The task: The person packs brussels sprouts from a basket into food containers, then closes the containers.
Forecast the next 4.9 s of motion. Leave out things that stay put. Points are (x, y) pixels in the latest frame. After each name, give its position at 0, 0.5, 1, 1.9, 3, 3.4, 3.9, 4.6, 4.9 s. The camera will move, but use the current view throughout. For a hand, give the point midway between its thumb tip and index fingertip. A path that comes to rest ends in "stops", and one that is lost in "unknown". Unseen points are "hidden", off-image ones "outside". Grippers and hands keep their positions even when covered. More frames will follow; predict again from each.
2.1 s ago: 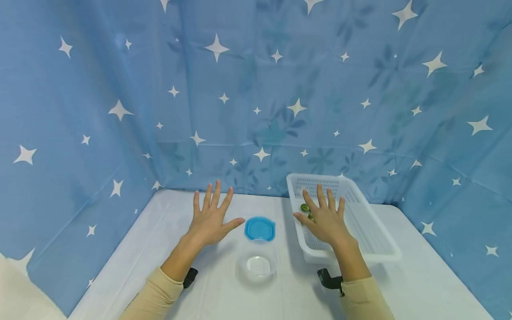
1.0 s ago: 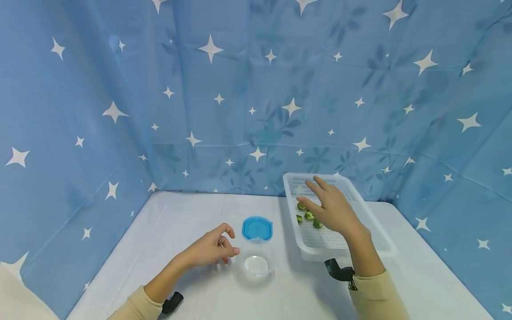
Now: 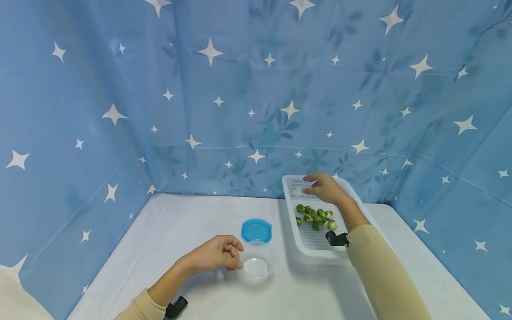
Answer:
green brussels sprout: (321, 212) (321, 212) (321, 212) (320, 214) (321, 211) (320, 201) (304, 185) (286, 196) (280, 204)
right hand: (307, 184) (305, 196) (312, 204) (318, 212) (328, 212) (324, 202) (305, 185) (288, 197) (283, 205)

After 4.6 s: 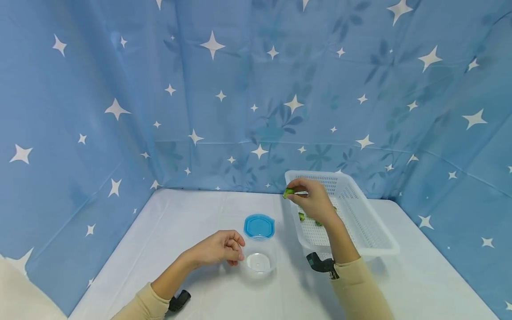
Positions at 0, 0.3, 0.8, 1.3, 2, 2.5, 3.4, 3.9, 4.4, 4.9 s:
green brussels sprout: (289, 192) (283, 200) (273, 211) (261, 236) (252, 253) (251, 256) stops
right hand: (291, 193) (286, 201) (276, 213) (264, 237) (256, 256) (257, 260) (257, 260) (256, 251) (263, 231) (280, 207)

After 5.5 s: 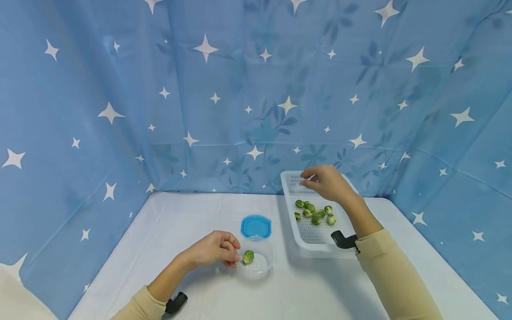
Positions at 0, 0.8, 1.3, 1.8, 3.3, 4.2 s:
pale green brussels sprout: (331, 220) (331, 220) (331, 220) (331, 220) (331, 217) (310, 185)
right hand: (305, 182) (321, 182) (327, 191) (327, 201) (335, 213) (314, 181)

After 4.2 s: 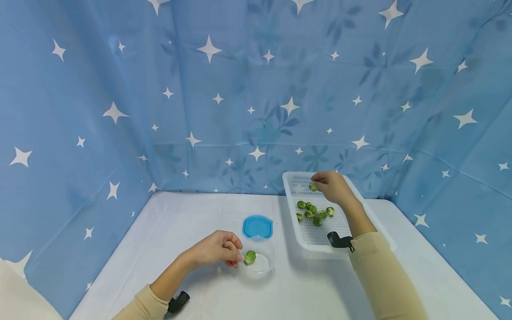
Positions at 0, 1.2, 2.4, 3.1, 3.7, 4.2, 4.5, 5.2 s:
pale green brussels sprout: (313, 186) (282, 200) (269, 216) (261, 238) (257, 246) (254, 256) (254, 259) (254, 264)
right hand: (316, 182) (286, 199) (272, 217) (262, 239) (259, 248) (258, 258) (256, 262) (256, 268)

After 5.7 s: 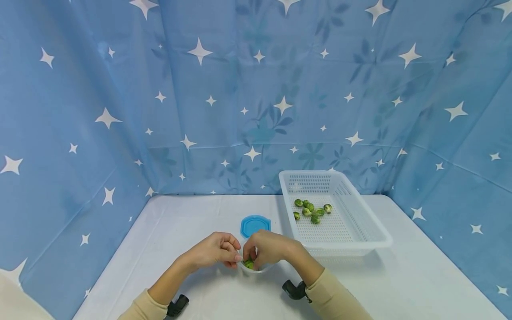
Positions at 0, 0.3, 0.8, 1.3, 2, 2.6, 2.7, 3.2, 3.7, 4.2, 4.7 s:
right hand: (253, 269) (254, 265) (255, 248) (253, 229) (271, 192) (285, 181) (288, 180) (302, 181) (307, 185) (309, 190) (313, 197)

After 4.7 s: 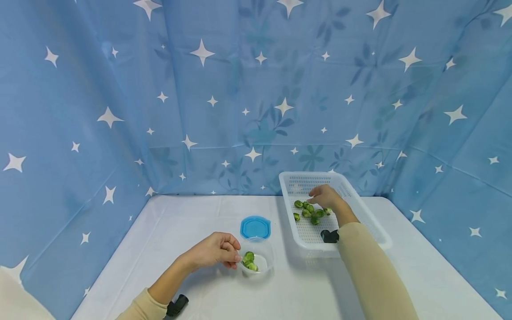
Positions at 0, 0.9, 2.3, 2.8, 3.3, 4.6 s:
green brussels sprout: (319, 213) (319, 213) (319, 214) (319, 210) (316, 202) (289, 179)
right hand: (313, 199) (316, 204) (322, 213) (322, 206) (320, 200) (290, 179)

